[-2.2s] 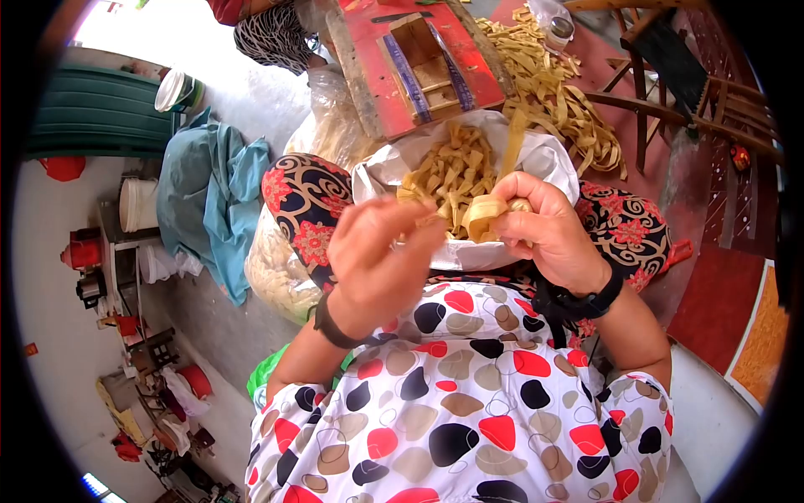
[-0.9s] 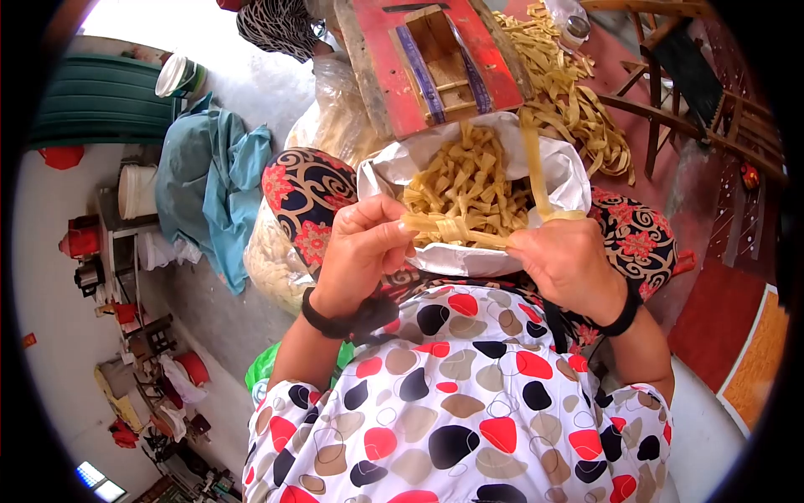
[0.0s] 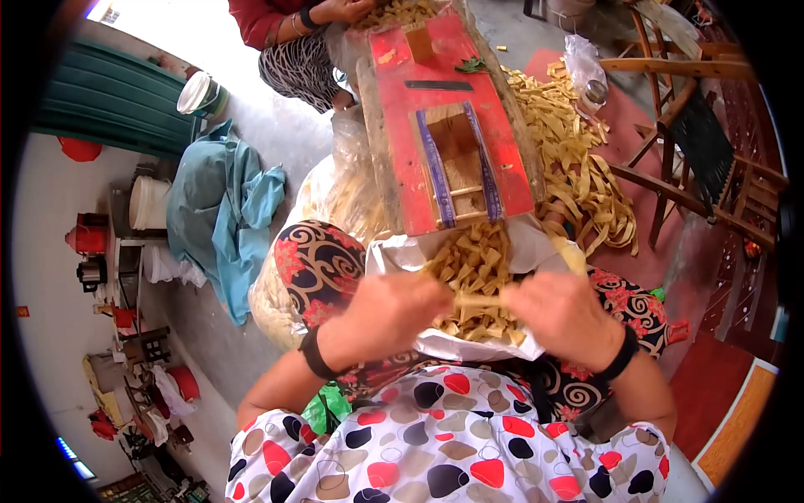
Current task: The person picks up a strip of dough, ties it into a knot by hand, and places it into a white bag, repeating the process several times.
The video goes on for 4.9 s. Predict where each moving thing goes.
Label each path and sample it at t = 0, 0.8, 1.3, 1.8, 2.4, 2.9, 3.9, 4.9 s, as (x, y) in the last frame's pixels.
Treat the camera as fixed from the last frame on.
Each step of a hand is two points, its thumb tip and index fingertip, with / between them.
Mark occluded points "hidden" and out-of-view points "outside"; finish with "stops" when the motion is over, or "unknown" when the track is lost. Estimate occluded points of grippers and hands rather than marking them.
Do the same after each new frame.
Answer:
long yellow dough strip: (480, 302) (524, 184) (473, 358) (423, 388) (478, 362) (481, 356) (459, 359) (477, 215)
left hand: (440, 306)/(442, 301) (428, 219)/(441, 214) (467, 363)/(468, 374) (402, 459)/(415, 436) (451, 392)/(451, 390) (441, 380)/(457, 382) (407, 337)/(414, 344) (431, 219)/(433, 210)
right hand: (519, 301)/(517, 296) (542, 207)/(536, 189) (494, 354)/(483, 340) (452, 401)/(436, 381) (474, 378)/(462, 380) (486, 358)/(482, 342) (489, 373)/(496, 366) (522, 218)/(516, 204)

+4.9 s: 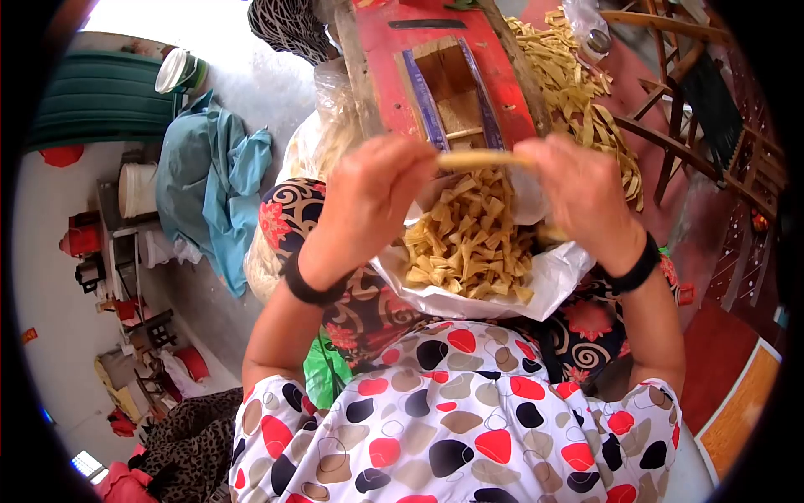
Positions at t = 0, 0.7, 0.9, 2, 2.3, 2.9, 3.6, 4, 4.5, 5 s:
long yellow dough strip: (480, 160) (476, 215) (469, 269) (491, 319) (482, 369) (488, 336) (491, 303) (487, 340) (493, 200) (520, 92)
left hand: (426, 166)/(428, 156) (415, 209)/(426, 197) (460, 273)/(467, 291) (474, 348)/(479, 345) (453, 325)/(457, 324) (485, 349)/(471, 335) (378, 269)/(406, 274) (457, 343)/(470, 325) (450, 207)/(449, 197) (399, 128)/(399, 127)
right hand: (533, 164)/(525, 148) (518, 202)/(497, 180) (496, 253)/(472, 233) (501, 334)/(482, 330) (501, 369)/(489, 363) (493, 342)/(476, 295) (529, 319)/(534, 306) (513, 349)/(508, 341) (538, 204)/(532, 199) (540, 101)/(540, 99)

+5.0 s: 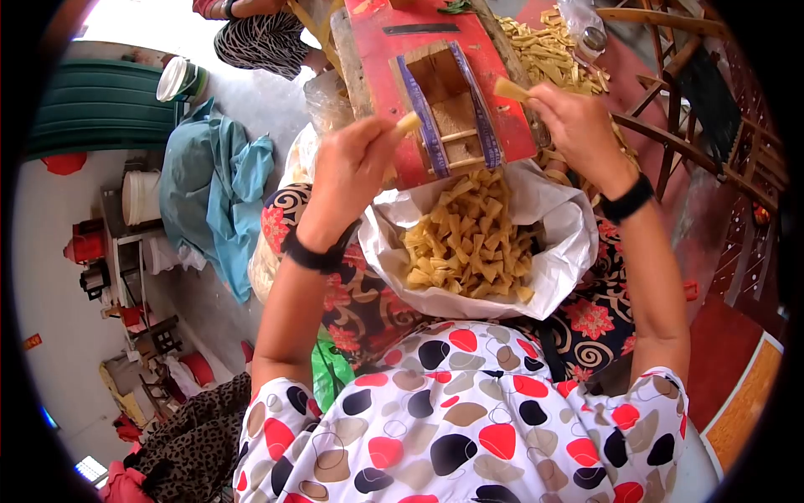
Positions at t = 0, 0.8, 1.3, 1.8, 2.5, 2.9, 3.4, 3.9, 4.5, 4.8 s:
long yellow dough strip: (513, 92) (422, 304) (469, 315) (470, 323) (475, 296) (497, 263) (502, 311) (500, 245) (516, 88) (627, 92)
left hand: (395, 131)/(395, 130) (385, 351)/(417, 357) (452, 339)/(455, 336) (440, 304)/(444, 297) (465, 308)/(458, 306) (391, 258)/(402, 265) (477, 321)/(492, 303) (461, 249)/(466, 241) (400, 126)/(401, 128) (428, 205)/(433, 201)
right hand: (533, 100)/(533, 97) (486, 294)/(471, 285) (468, 326)/(467, 339) (481, 322)/(470, 319) (480, 296)/(473, 261) (519, 291)/(513, 243) (519, 316)/(524, 308) (529, 244)/(529, 241) (527, 82)/(529, 84) (635, 91)/(623, 76)

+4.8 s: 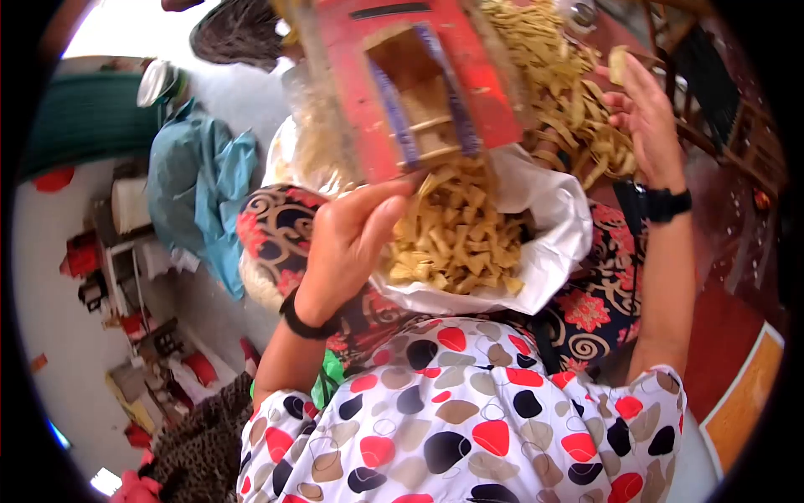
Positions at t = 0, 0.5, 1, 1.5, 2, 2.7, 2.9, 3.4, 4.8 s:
long yellow dough strip: hidden hidden (569, 140) (684, 68) (503, 271) (435, 438) (394, 403) (415, 347) (451, 316)
left hand: (397, 198)/(404, 192) (438, 269)/(454, 218) (443, 263)/(453, 215) (441, 261)/(452, 215) (410, 233)/(455, 221) (378, 438)/(378, 418) (332, 460)/(365, 453) (402, 370)/(404, 366) (446, 331)/(432, 317)
right hand: (626, 63)/(613, 48) (587, 141)/(584, 141) (552, 151)/(553, 140) unknown

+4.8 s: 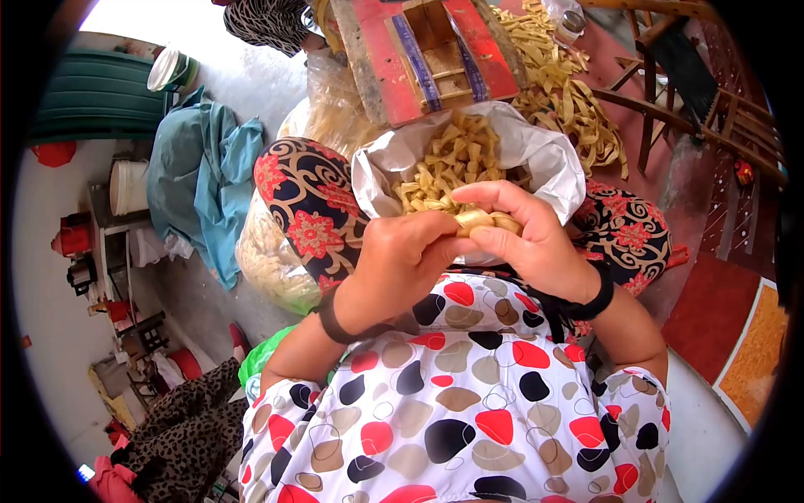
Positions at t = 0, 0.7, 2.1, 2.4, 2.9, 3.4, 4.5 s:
long yellow dough strip: (477, 223) (484, 188) (494, 75) (469, 175) (385, 264) (487, 252) (490, 226)
left hand: (471, 243)/(457, 229) (391, 159)/(409, 173) (413, 98)/(410, 88) (458, 170)/(466, 193) (190, 370)/(217, 260) (462, 293)/(465, 280) (479, 252)/(464, 239)
right hand: (476, 231)/(456, 190) (535, 205)/(533, 194) (526, 80)/(509, 61) (496, 165)/(477, 141) (478, 328)/(423, 305) (478, 284)/(469, 282) (491, 238)/(470, 191)

